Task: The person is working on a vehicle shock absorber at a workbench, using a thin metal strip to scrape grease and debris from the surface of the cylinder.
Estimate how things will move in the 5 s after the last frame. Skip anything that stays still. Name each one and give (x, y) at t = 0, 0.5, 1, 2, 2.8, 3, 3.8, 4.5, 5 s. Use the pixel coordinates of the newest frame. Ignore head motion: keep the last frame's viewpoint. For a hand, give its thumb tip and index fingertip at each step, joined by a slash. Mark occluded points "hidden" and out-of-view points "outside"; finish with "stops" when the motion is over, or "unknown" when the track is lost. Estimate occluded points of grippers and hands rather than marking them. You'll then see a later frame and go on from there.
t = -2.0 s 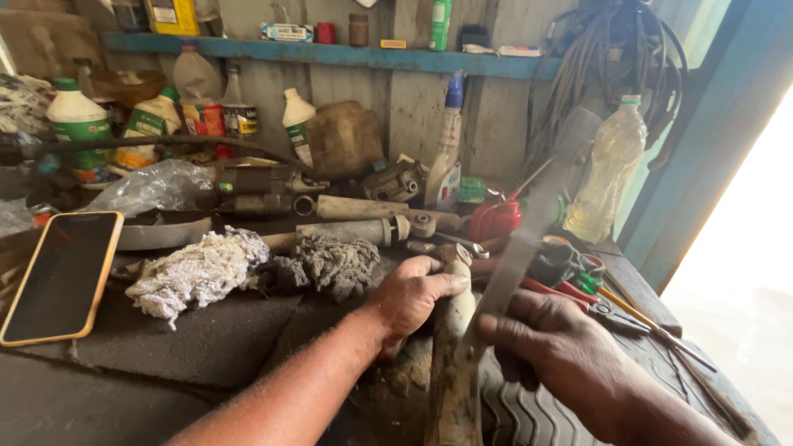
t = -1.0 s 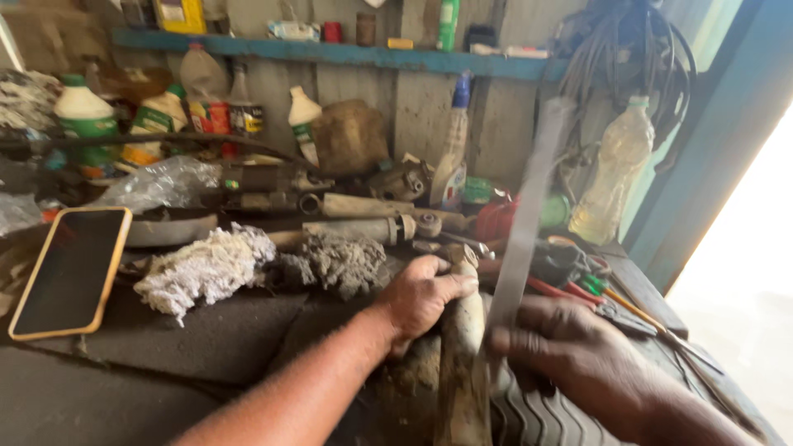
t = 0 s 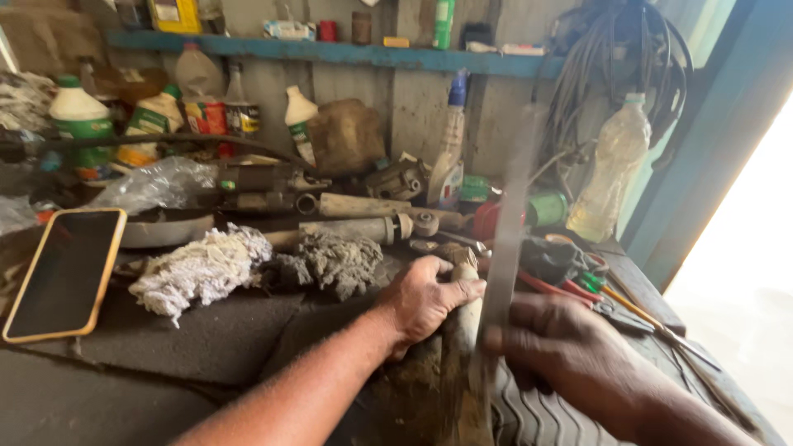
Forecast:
long metal hacksaw blade: (506, 242) (492, 249) (494, 247) (490, 252) (495, 248) (482, 257) (462, 252) (473, 245) (466, 245)
right hand: (486, 335)/(482, 345) (474, 336)/(467, 344) (477, 344)/(470, 353) (472, 364)/(473, 380) (475, 367)/(475, 373) (466, 372)/(472, 389) (456, 386)/(455, 395) (482, 370)/(471, 360) (480, 404)/(454, 370)

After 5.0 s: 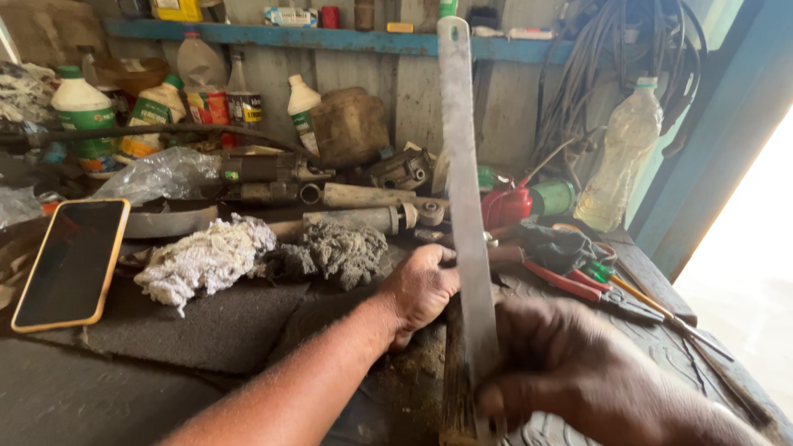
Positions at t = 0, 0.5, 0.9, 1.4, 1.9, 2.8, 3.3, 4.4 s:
long metal hacksaw blade: (470, 233) (519, 229) (532, 221) (523, 226) (531, 220) (505, 248) (511, 242) (513, 234)
right hand: (484, 392)/(457, 358) (483, 359)/(475, 342) (487, 341)/(475, 310) (475, 351)/(469, 335) (483, 362)/(472, 346) (481, 365)/(470, 351) (482, 372)/(468, 361) (475, 369)/(460, 351)

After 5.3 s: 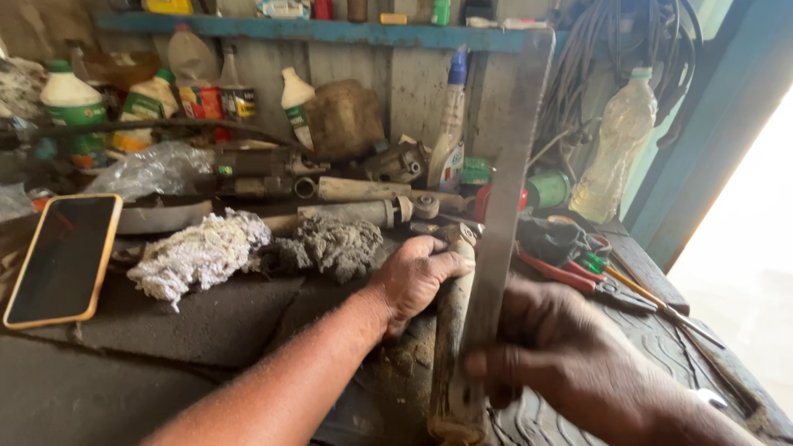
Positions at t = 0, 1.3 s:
long metal hacksaw blade: (501, 223) (482, 243)

